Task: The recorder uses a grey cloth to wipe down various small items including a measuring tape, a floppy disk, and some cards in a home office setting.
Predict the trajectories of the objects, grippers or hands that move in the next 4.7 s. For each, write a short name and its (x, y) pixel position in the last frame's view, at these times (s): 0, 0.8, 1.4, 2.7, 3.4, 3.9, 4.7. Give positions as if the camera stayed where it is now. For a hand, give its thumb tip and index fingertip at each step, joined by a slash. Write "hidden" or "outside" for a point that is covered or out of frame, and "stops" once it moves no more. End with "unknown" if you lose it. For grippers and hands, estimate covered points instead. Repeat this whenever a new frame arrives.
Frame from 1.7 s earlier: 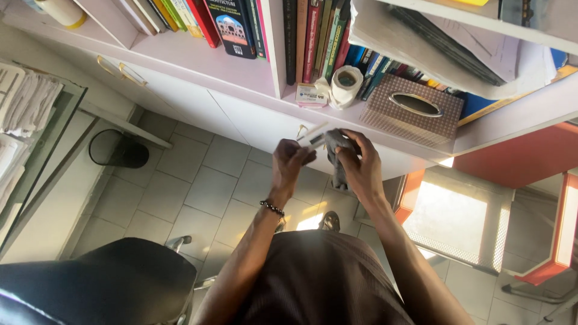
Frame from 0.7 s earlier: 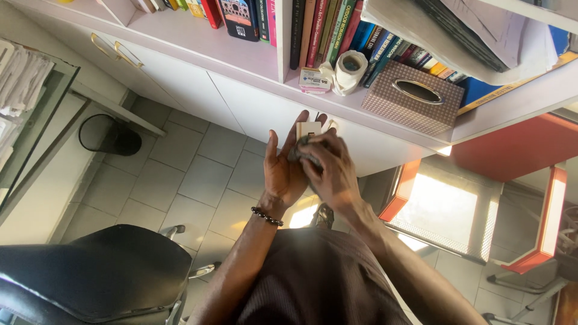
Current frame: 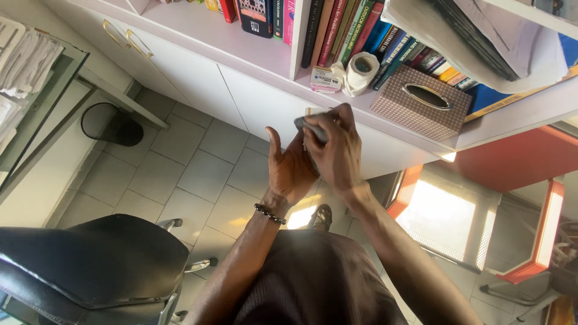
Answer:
grey cloth: (312, 129) (314, 144) (313, 153) (319, 130) (315, 142) (310, 131) (314, 135)
white cards with dark logo: (314, 117) (314, 130) (311, 136) (310, 151) (300, 145) (307, 150) (299, 143)
left hand: (264, 129)/(320, 123) (259, 135)/(315, 113) (253, 140)/(315, 120) (298, 140)/(311, 129) (278, 132)/(304, 116) (264, 135)/(313, 119) (252, 135)/(299, 115)
right hand: (305, 133)/(308, 122) (309, 151)/(311, 140) (306, 155)/(305, 147) (309, 123)/(314, 112) (309, 142)/(308, 131) (304, 134)/(304, 123) (305, 133)/(307, 123)

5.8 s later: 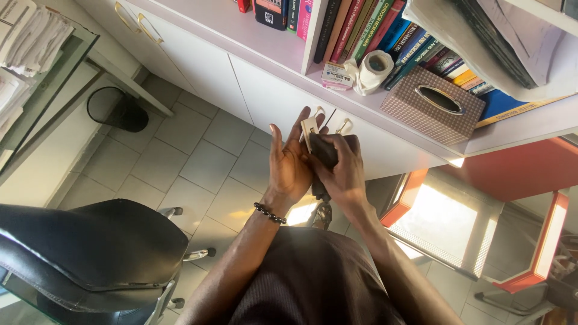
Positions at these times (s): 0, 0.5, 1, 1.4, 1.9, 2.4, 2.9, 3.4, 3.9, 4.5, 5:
grey cloth: (323, 156) (330, 174) (340, 156) (301, 163) (304, 148) (306, 128) (304, 135) (293, 169) (304, 169) (312, 131) (310, 166)
white cards with dark logo: (311, 133) (313, 136) (302, 135) (301, 137) (305, 135) (298, 148) (298, 150) (295, 142) (295, 141) (301, 149) (301, 139)
left hand: (268, 126)/(308, 108) (285, 125)/(314, 115) (282, 123)/(305, 108) (278, 124)/(302, 103) (256, 126)/(306, 105) (257, 132)/(306, 116) (251, 136)/(303, 115) (237, 140)/(295, 113) (245, 135)/(296, 112) (263, 131)/(308, 121) (272, 130)/(302, 110)
right hand: (314, 161)/(322, 139) (328, 143)/(330, 139) (332, 141)/(340, 132) (300, 169)/(303, 159) (299, 151)/(300, 140) (298, 130)/(303, 116) (294, 140)/(297, 126) (288, 178)/(288, 164) (297, 169)/(299, 159) (302, 128)/(308, 117) (303, 169)/(305, 153)

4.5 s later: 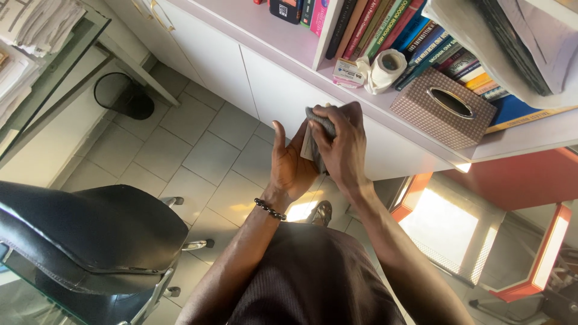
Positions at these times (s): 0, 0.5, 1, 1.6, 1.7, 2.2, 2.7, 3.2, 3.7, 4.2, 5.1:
grey cloth: (322, 125) (317, 161) (320, 159) (350, 153) (352, 156) (358, 164) (356, 161) (349, 158) (346, 151) (357, 155) (345, 139)
white cards with dark logo: (309, 144) (310, 133) (309, 144) (328, 146) (329, 149) (321, 148) (314, 141) (322, 143) (320, 142) (325, 142) (315, 140)
left hand: (272, 123)/(317, 116) (282, 122)/(312, 105) (291, 127)/(315, 109) (336, 154)/(334, 125) (332, 159)/(335, 131) (323, 148)/(322, 143) (318, 142)/(316, 140) (321, 142)/(320, 134) (323, 144)/(318, 138) (324, 146)/(321, 137) (322, 139)/(322, 134)
right hand: (312, 122)/(318, 111) (310, 163)/(314, 148) (314, 160)/(322, 154) (340, 130)/(350, 126) (340, 132)/(346, 126) (344, 145)/(345, 137) (345, 151)/(345, 142) (339, 141)/(343, 134) (335, 139)/(337, 129) (348, 134)/(352, 125) (333, 136)/(336, 122)

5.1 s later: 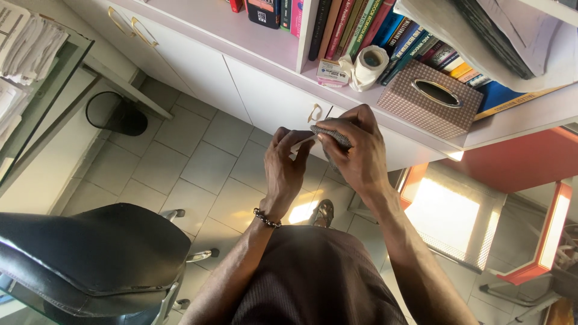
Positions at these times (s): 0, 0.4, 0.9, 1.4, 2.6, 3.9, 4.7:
grey cloth: (332, 140) (344, 154) (331, 166) (330, 173) (339, 164) (314, 161) (315, 156)
white cards with dark logo: (303, 143) (301, 136) (306, 132) (298, 129) (313, 141) (314, 134) (313, 131)
left hand: (311, 141)/(310, 136) (301, 137)/(299, 135) (302, 134)/(301, 133) (297, 135)/(293, 135) (322, 147)/(315, 137) (298, 136)/(310, 123) (279, 135)/(317, 135)
right hand: (320, 138)/(321, 123) (333, 138)/(336, 129) (322, 143)/(325, 136) (325, 150)/(324, 146) (333, 137)/(333, 136) (309, 165)/(312, 148) (313, 143)/(315, 133)

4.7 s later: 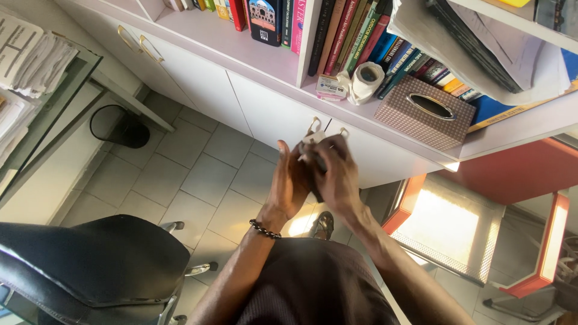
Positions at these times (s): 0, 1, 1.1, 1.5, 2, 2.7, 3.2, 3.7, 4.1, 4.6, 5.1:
grey cloth: (314, 167) (310, 180) (308, 176) (299, 177) (300, 183) (314, 194) (333, 187) (324, 184) (322, 187) (333, 188) (332, 184)
white cards with dark logo: (312, 143) (303, 154) (304, 154) (301, 154) (290, 160) (306, 169) (332, 162) (550, 58) (541, 34) (534, 36) (534, 33)
left hand: (279, 147)/(316, 146) (286, 140)/(313, 132) (277, 142)/(317, 135) (259, 143)/(314, 137) (268, 142)/(304, 139) (291, 155)/(312, 154) (308, 141)/(331, 141) (303, 148)/(325, 152) (299, 151)/(320, 155) (309, 147)/(333, 152) (309, 146)/(330, 149)
right hand: (312, 155)/(313, 144) (302, 181)/(303, 165) (300, 178)/(301, 164) (295, 176)/(293, 166) (298, 188)/(297, 173) (313, 170)/(319, 169) (343, 175)/(348, 167) (552, 98)/(568, 77) (557, 64)/(562, 52) (550, 60)/(554, 50) (559, 61)/(566, 62)

